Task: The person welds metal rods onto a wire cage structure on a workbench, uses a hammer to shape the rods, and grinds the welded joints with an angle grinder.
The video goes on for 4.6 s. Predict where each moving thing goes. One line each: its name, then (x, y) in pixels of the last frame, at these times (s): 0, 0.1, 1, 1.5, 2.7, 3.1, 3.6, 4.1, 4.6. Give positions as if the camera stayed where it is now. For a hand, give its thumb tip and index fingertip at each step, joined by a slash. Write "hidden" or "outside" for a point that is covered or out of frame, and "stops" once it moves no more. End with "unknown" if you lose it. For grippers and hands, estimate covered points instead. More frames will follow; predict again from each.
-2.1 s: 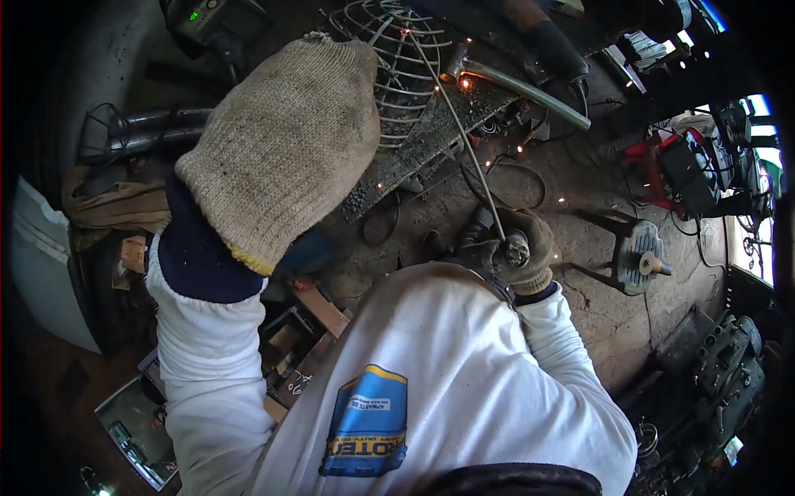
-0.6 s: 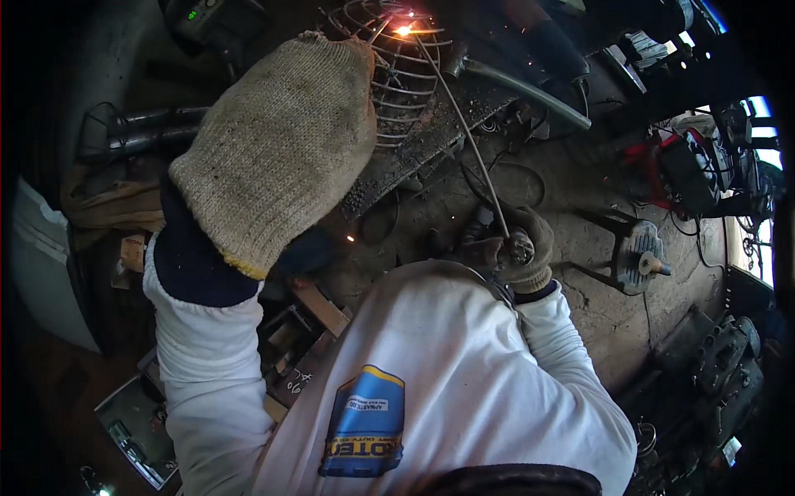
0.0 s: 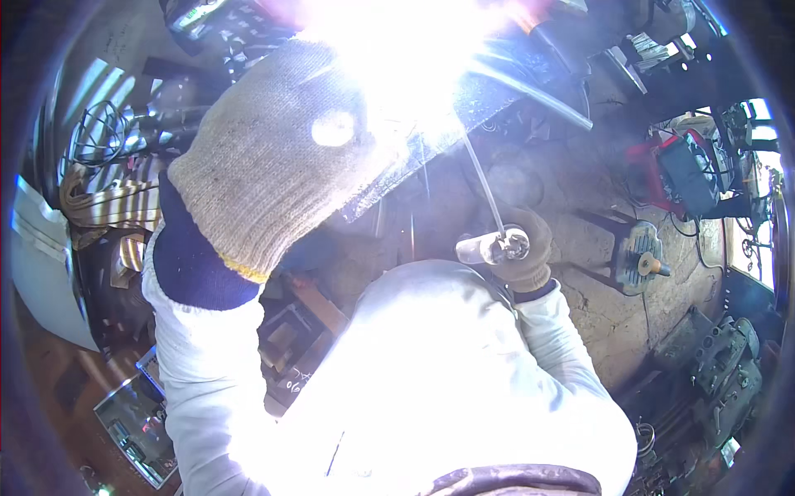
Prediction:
welding electrode holder: (493, 247) (492, 247) (496, 247) (496, 245) (501, 244) (517, 248) (510, 243) (549, 230) (577, 201)
left hand: (332, 117)/(360, 88) (319, 132)/(348, 102) (344, 96)/(367, 64) (323, 121)/(346, 94) (319, 119)/(340, 89) (334, 100)/(360, 70) (349, 93)/(371, 60) (349, 89)/(369, 62) (336, 93)/(355, 67)
right hand: (476, 237)/(495, 208) (465, 248)/(497, 209) (495, 231)/(501, 209) (480, 233)/(498, 213) (472, 236)/(497, 215) (491, 238)/(515, 221) (498, 228)/(503, 213) (520, 226)/(540, 196) (574, 188)/(566, 189)

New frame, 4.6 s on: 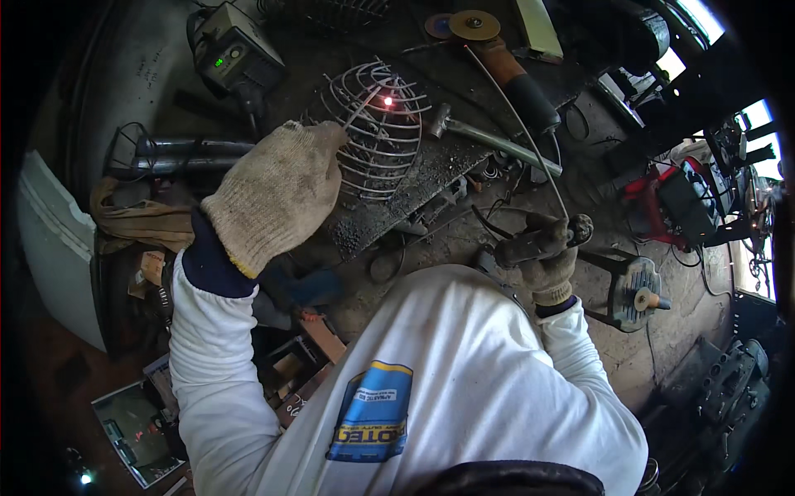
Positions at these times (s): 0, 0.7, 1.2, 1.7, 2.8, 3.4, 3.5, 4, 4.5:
welding electrode holder: (542, 242) (562, 238) (551, 228) (574, 191) (569, 182) (550, 211) (547, 224) (526, 258) (509, 266)
thin metal rod: (356, 113) (320, 100) (313, 84) (333, 75) (364, 64) (355, 83) stops
left hand: (322, 163)/(335, 142) (244, 160)/(266, 135) (231, 131)/(256, 116) (248, 122)/(265, 99) (283, 106)/(289, 94) (290, 110)/(298, 112) (294, 116)/(306, 106) (316, 93)/(328, 79) (320, 96)/(324, 90)
right hand: (538, 230)/(531, 232) (556, 235)/(557, 214) (538, 217)/(538, 210) (531, 188)/(531, 180) (567, 170)/(544, 164) (515, 222)/(524, 198) (508, 231)/(514, 208) (499, 249)/(510, 224) (487, 259)/(495, 236)

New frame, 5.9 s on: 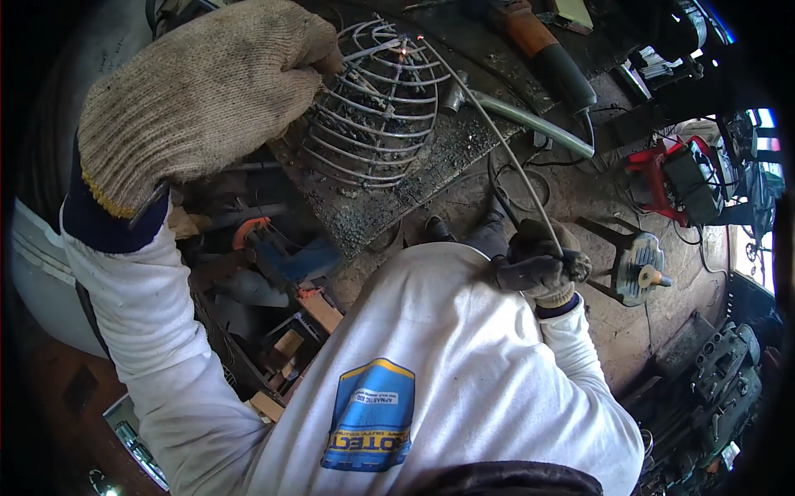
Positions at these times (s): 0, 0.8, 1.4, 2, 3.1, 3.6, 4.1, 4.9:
welding electrode holder: (540, 270) (529, 259) (526, 255) (535, 253) (532, 254) (565, 250) (701, 234) hidden
thin metal rod: (360, 53) (381, 44) (360, 55) (365, 48) (344, 61) (365, 52) (390, 13) hidden
left hand: (307, 75)/(309, 61) (329, 61)/(339, 43) (315, 65)/(324, 37) (309, 71)/(317, 53) (265, 105)/(256, 92) (296, 79)/(321, 51) (316, 63)/(338, 45) (170, 150)/(195, 100)
right hand: (519, 255)/(525, 224) (509, 247)/(518, 226) (506, 243)/(517, 228) (507, 245)/(517, 224) (503, 244)/(515, 226) (518, 243)/(544, 212) (649, 218)/(667, 194) (717, 53)/(722, 71)

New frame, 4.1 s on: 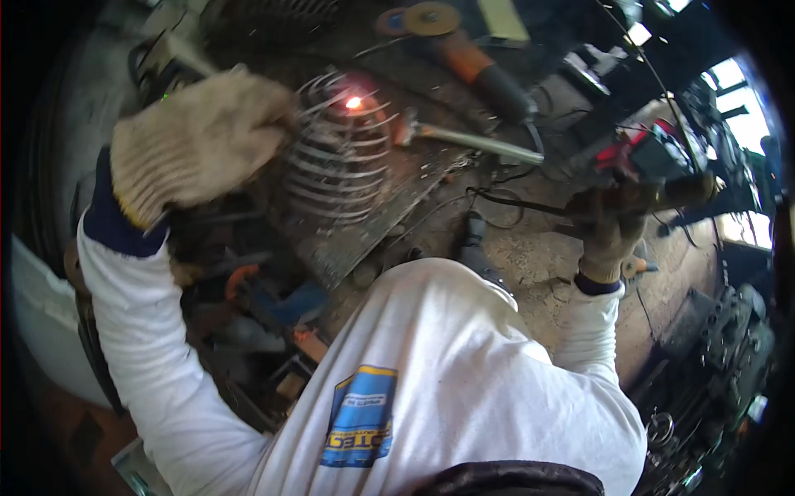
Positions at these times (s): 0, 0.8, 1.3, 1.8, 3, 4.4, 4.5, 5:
welding electrode holder: (652, 196) (654, 20) (624, 36) (617, 43) stops
thin metal rod: (298, 99) outside (218, 215) (213, 151) (254, 110) stops
domed wire cage: (343, 146) (343, 146) (343, 146) (343, 146) (318, 157) (295, 185) (295, 185) (294, 172)
metal-handled hammer: (466, 140) (466, 140) (466, 140) (466, 140) (450, 133) (446, 135) (446, 135) (446, 123)
left hand: (261, 142)/(276, 122) (164, 232)/(173, 190) (237, 313)/(229, 288) (222, 202)/(213, 187) (255, 180)/(269, 173) (219, 184)/(224, 156) (221, 177)/(228, 151) (221, 161)/(231, 130)
right hand: (596, 199)/(611, 170) (638, 12)/(648, 28) (608, 33)/(623, 37) (548, 70)/(565, 54) (451, 146)/(452, 124) (447, 146)/(444, 122) (449, 145)/(446, 122) (455, 140)/(459, 120)

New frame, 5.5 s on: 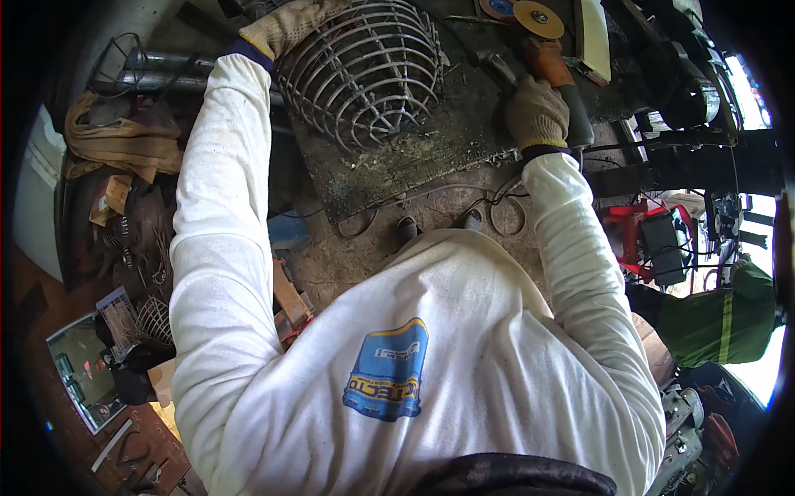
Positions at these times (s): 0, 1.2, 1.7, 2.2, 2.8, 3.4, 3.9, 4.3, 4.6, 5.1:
domed wire cage: (360, 72) (387, 64) (395, 70) (395, 70) (395, 70) (395, 70) (395, 70) (395, 70) (404, 72) (385, 64)
metal-handled hammer: (512, 82) (518, 95) (519, 102) stops
orange and black angle grinder: (555, 79) (555, 79) (553, 78) (562, 72) (626, 148) (577, 131) (584, 130) (579, 164) (560, 207) (530, 241)
left hand: (314, 19)/(336, 2) outside outside (521, 204)/(520, 188) (595, 232)/(603, 201) (553, 217)/(546, 164) (568, 231)/(562, 174) (352, 7)/outside (371, 12)/(390, 11) (332, 10)/(336, 11)
right hand: (514, 90)/(528, 85) (517, 162)/(530, 141) (563, 87)/(591, 81) (557, 94)/(563, 83) (647, 159)/(607, 119) (623, 136)/(582, 102) (599, 147)/(574, 108) (585, 177)/(580, 141) (557, 216)/(566, 180) (509, 260)/(539, 223)

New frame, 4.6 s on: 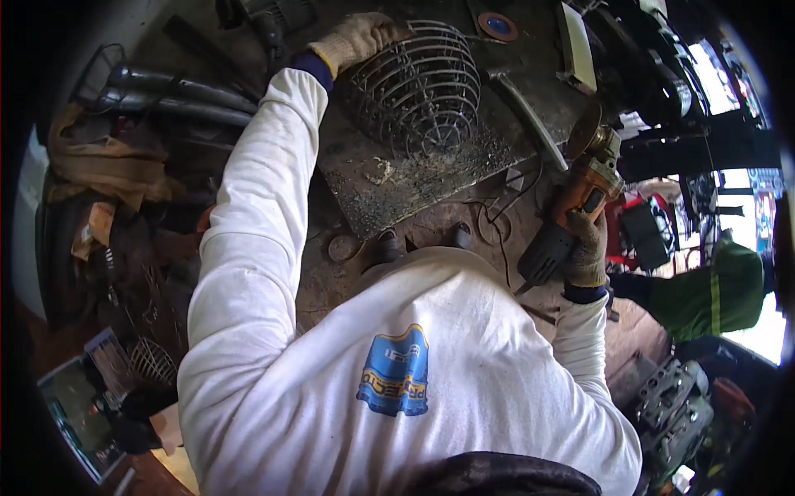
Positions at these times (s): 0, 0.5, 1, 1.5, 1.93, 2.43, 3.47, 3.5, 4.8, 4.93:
domed wire cage: (416, 88) (408, 78) (410, 81) (414, 79) (424, 97) (432, 106) (424, 85) (424, 81) stops
orange and black angle grinder: (574, 207) (549, 240) (544, 230) (536, 220) (516, 203) (498, 187) (560, 206) (561, 202) (547, 76) (544, 73)
left hand: (380, 28)/(397, 28) (350, 22)/(348, 24) outside/(364, 8) (393, 19)/(358, 15) (431, 25)/(382, 11) (434, 31)/(395, 17) (407, 26)/(382, 17) (398, 26)/(376, 17) (424, 71)/(396, 47) (397, 29)/(353, 17)
right hand: (574, 215)/(574, 183) (533, 260)/(554, 224) (529, 261)/(546, 215) (521, 259)/(540, 209) (513, 242)/(527, 192) (499, 234)/(514, 180) (565, 216)/(559, 193) (569, 212)/(562, 191) (545, 98)/(544, 90) (543, 97)/(548, 85)

